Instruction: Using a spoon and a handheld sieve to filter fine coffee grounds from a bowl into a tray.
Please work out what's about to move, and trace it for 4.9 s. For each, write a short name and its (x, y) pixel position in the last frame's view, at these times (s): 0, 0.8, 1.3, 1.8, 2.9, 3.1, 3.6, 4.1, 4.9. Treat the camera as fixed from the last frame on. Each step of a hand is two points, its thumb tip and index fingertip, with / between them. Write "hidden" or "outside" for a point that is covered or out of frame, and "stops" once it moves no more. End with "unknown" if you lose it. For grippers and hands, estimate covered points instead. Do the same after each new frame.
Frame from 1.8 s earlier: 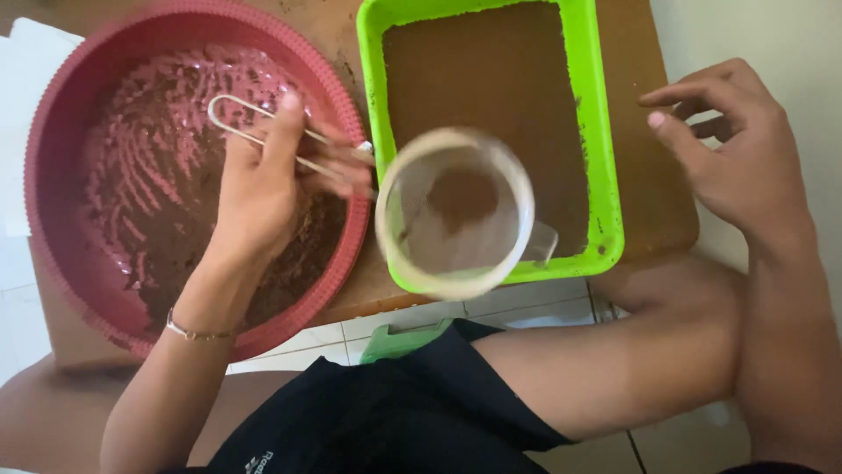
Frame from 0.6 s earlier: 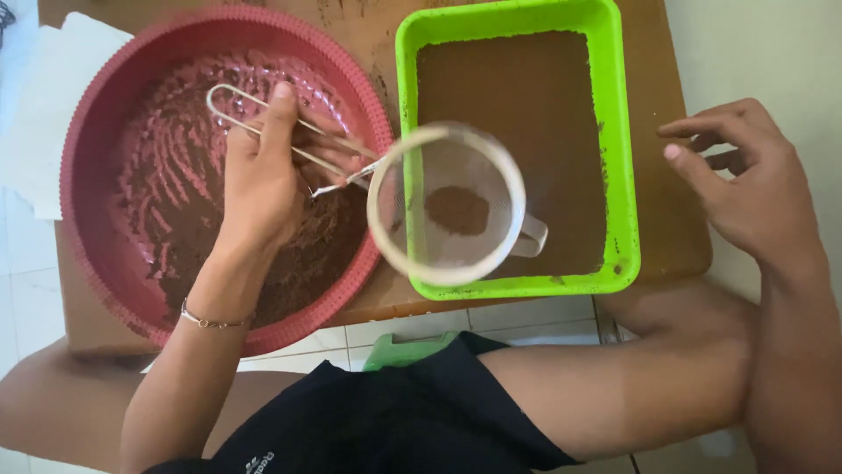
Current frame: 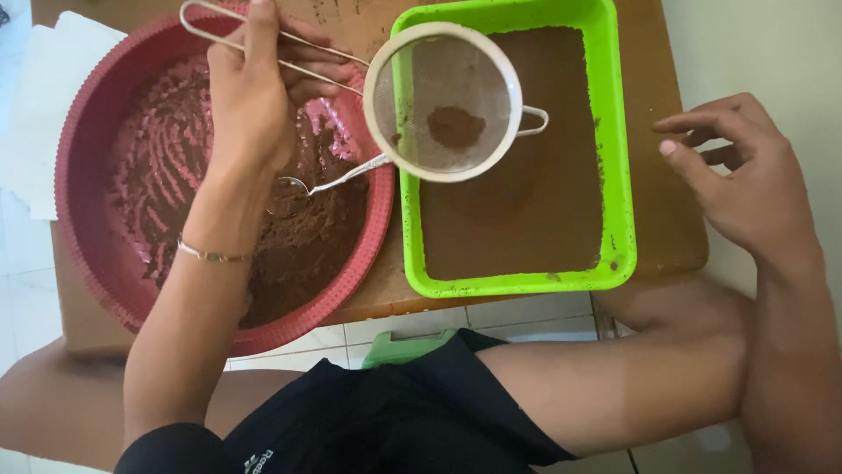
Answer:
metal mesh sieve: (437, 101) (429, 66) (425, 38) (425, 49) (471, 55) (442, 54) (476, 65) (497, 50) (522, 33)
left hand: outside/(317, 39) outside outside outside outside outside outside outside outside

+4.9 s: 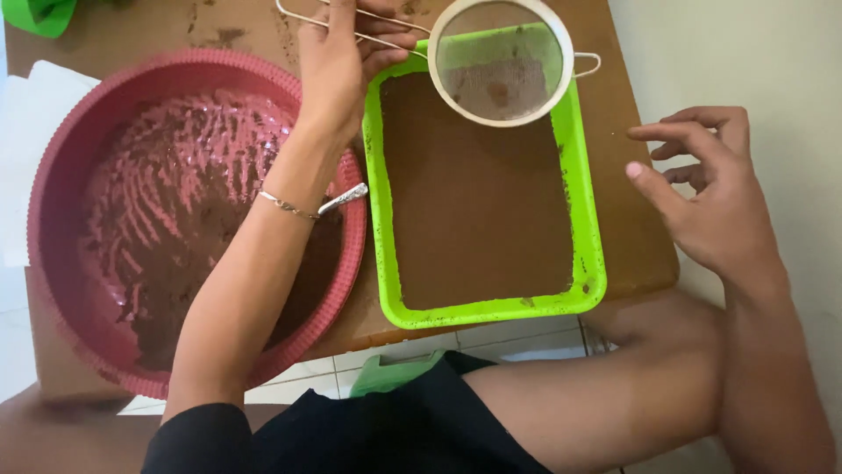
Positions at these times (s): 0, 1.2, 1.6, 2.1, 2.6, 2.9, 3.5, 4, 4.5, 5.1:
metal mesh sieve: (495, 59) (500, 90) (484, 116) (491, 117) (494, 132) (496, 109) (499, 148) (517, 200) (505, 214) (491, 214)
left hand: outside/(383, 13) outside/(400, 32) outside/(391, 34) outside/(396, 32) (369, 8)/(405, 43) (352, 21)/(389, 46) (376, 31)/(411, 63) (417, 57)/(443, 103) (411, 72)/(437, 115) (393, 75)/(417, 121)

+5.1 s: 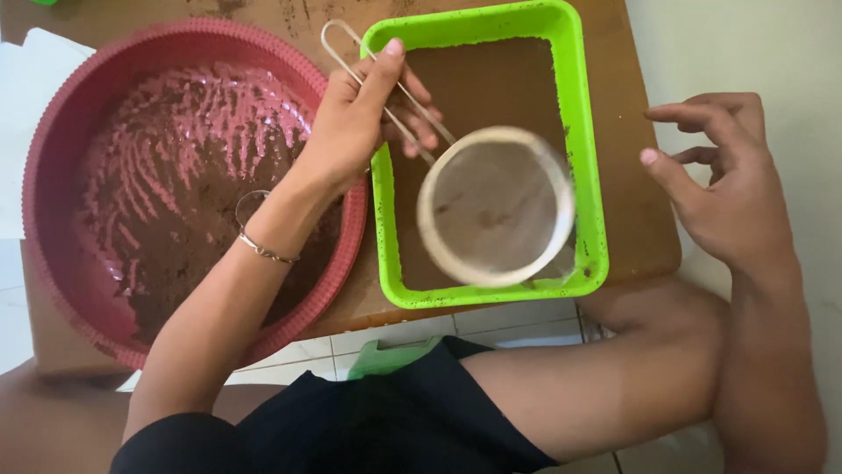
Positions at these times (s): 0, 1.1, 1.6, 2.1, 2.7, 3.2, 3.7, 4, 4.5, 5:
metal mesh sieve: (491, 201) (432, 169) (427, 141) (430, 119) (421, 133) (415, 133) (422, 120) (426, 108) (413, 161) (395, 123)
left hand: (392, 48)/(417, 100) (287, 42)/(328, 82) (267, 55)/(304, 82) (253, 41)/(297, 66) (248, 37)/(292, 66) (250, 38)/(292, 66) (250, 38)/(298, 66) (250, 40)/(295, 64) (248, 37)/(299, 67) (155, 50)/(252, 63)
right hand: (646, 166)/(653, 119) (646, 164)/(651, 119) (646, 165)/(651, 120) (646, 162)/(650, 121) (623, 183)/(619, 143) (619, 188)/(615, 148) (618, 188)/(618, 144) stops

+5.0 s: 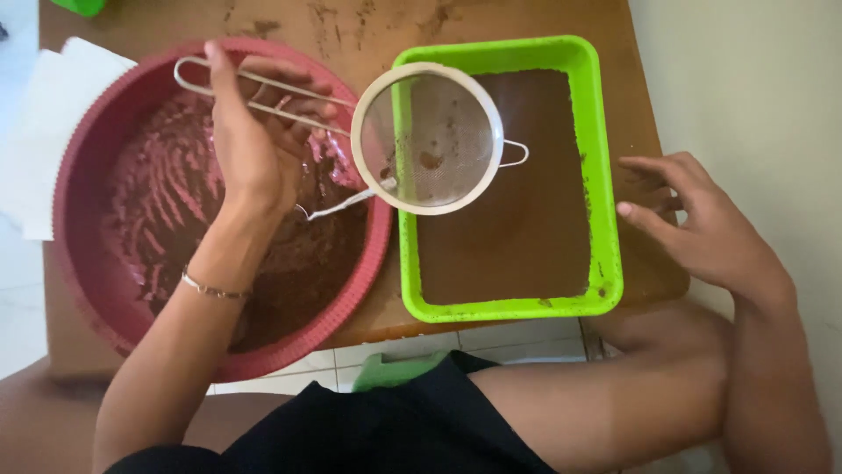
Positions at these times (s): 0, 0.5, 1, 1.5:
metal mesh sieve: (421, 137) (312, 151) (165, 228) (83, 242)
left hand: (210, 56)/(294, 73) (18, 118)/(143, 121) outside outside
right hand: (626, 214)/(625, 167) (658, 179)/(655, 138) (675, 120)/(677, 79) (407, 282)/(400, 260)

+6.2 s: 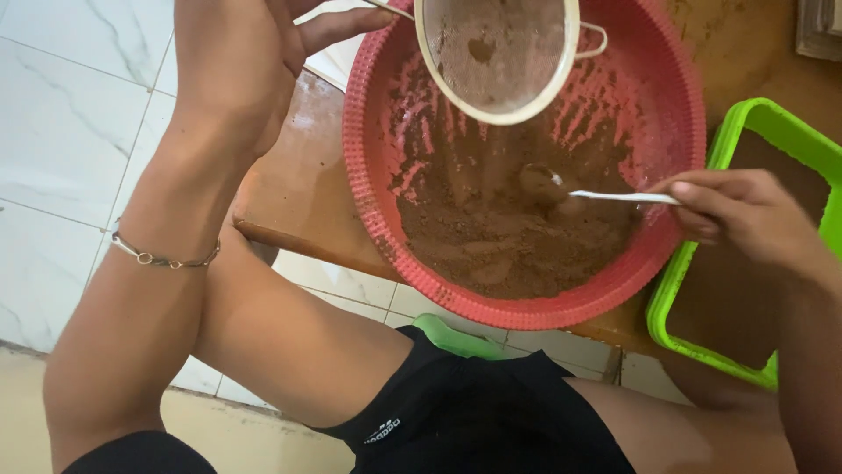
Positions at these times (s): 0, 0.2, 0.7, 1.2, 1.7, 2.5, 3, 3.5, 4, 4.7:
metal mesh sieve: hidden (481, 40) (491, 82) (481, 86) (489, 115) (494, 97) (495, 99) (491, 92) (473, 95) (500, 155)
metal spoon: (603, 196) (665, 179) (568, 103) (555, 109) (598, 129) (591, 118) (577, 159) (595, 94) (603, 149) (606, 200)
right hand: (683, 190)/(655, 195) (772, 170)/(731, 179) (663, 121)/(641, 109) (646, 134)/(628, 114) (654, 156)/(644, 143) (682, 169)/(681, 161) (679, 195)/(659, 178) (663, 148)/(664, 135) (723, 222)/(705, 181) (732, 256)/(700, 219)

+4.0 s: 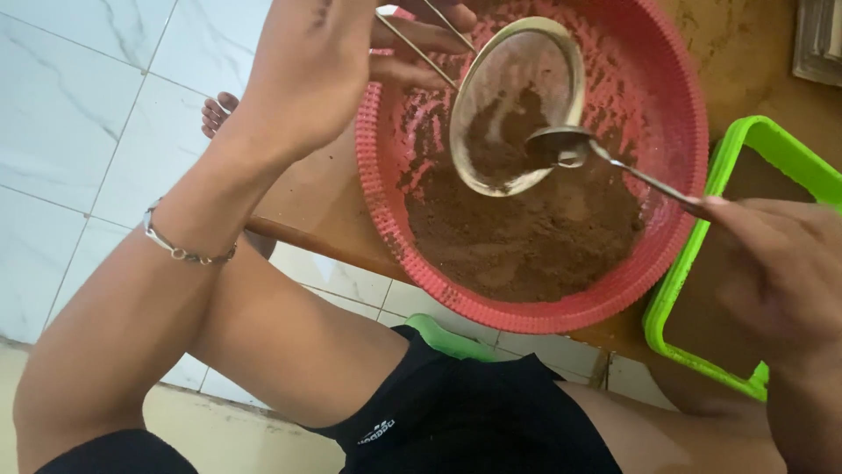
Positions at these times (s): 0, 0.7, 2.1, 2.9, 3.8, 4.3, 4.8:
metal mesh sieve: (513, 104) (532, 164) (496, 63) (558, 53) (577, 57) (543, 52) (531, 49)
metal spoon: (614, 162) (612, 211) (573, 152) (557, 188) (500, 177) (597, 117) (471, 191)
left hand: outside (521, 267)/(488, 227) outside (244, 46)/(272, 37) (242, 96)/(270, 85) (249, 96)/(276, 85) (258, 100)/(287, 89)
right hand: (725, 239)/(714, 199) (732, 272)/(705, 235) (634, 169)/(595, 150) (672, 204)/(621, 177) (593, 190)/(552, 179) (619, 136)/(603, 103) (553, 191)/(523, 190)

